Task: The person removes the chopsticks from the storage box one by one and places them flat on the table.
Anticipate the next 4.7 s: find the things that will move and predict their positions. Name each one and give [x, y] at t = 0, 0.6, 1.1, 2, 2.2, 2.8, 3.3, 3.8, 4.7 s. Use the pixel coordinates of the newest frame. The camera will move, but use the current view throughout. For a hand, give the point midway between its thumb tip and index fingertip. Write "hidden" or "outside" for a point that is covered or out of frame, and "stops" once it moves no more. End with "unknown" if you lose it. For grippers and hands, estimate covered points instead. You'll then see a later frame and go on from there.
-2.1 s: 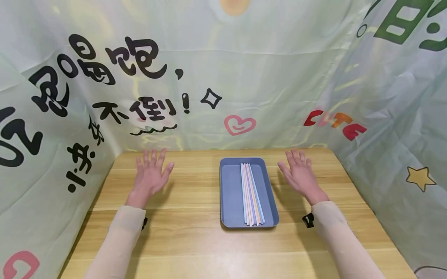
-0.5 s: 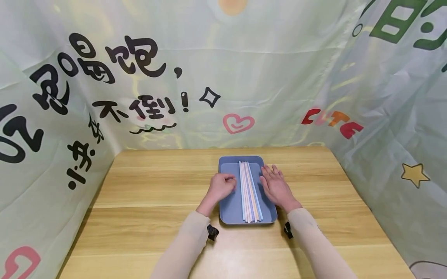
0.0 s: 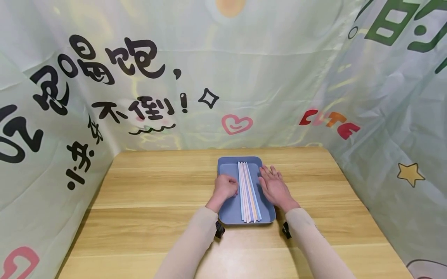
light blue chopstick: [240, 191] [240, 191] [239, 191] [234, 183] [227, 181] [204, 183] [201, 189] stops
left hand: [240, 185] [243, 188] [242, 190] [239, 182] [232, 178] [208, 180] [205, 187] stops

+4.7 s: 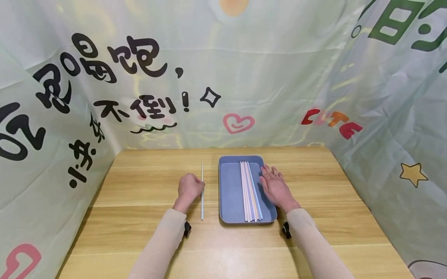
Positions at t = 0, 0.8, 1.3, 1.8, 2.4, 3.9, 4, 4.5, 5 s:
pale pink chopstick: [243, 191] [243, 191] [243, 191] [243, 191] [243, 191] [238, 188] [236, 186] [220, 180] [206, 184]
left hand: [206, 187] [230, 175] [242, 182] [246, 191] [245, 193] [243, 190] [242, 186] [225, 180] [211, 184]

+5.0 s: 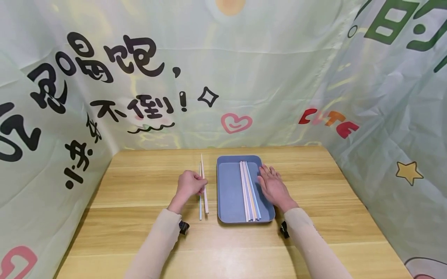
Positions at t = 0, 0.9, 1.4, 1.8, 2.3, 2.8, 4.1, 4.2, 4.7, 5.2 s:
pale pink chopstick: [204, 184] [193, 190] stops
left hand: [209, 184] [197, 192] [197, 192] [202, 181] [231, 177] [246, 184] [247, 191] [247, 191] [243, 192] [243, 184]

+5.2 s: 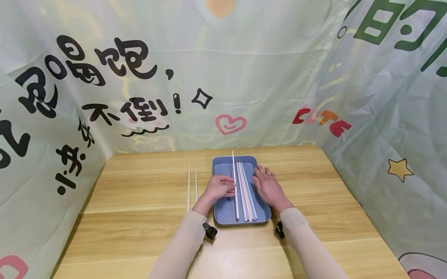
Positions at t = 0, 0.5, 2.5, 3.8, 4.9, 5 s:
pale pink chopstick: [235, 185] [222, 180] [177, 190] stops
left hand: [239, 185] [225, 178] [179, 188] [183, 190] [217, 175] [219, 175]

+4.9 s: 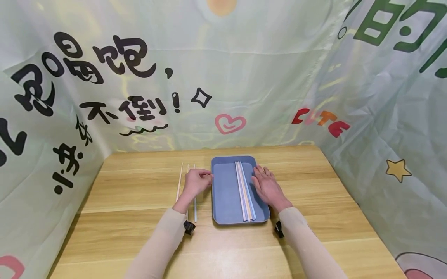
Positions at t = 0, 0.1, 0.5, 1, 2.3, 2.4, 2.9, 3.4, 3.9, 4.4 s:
pale lilac chopstick: [240, 191] [240, 191] [240, 191] [240, 191] [240, 191] [240, 191] [237, 191] [236, 192] [234, 190] [228, 182]
left hand: [216, 175] [218, 175] [224, 173] [239, 183] [245, 193] [245, 193] [242, 194] [241, 195] [238, 192] [233, 183]

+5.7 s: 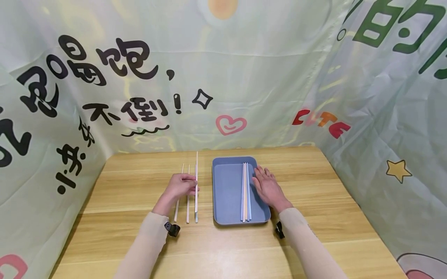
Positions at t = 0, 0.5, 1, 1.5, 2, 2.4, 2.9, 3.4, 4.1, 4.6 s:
pale lilac chopstick: [196, 182] [187, 185] [175, 188] [171, 192] stops
left hand: [200, 183] [190, 185] [178, 189] [174, 193] [174, 194] [174, 195] [175, 195] [184, 181] [215, 179] [226, 180]

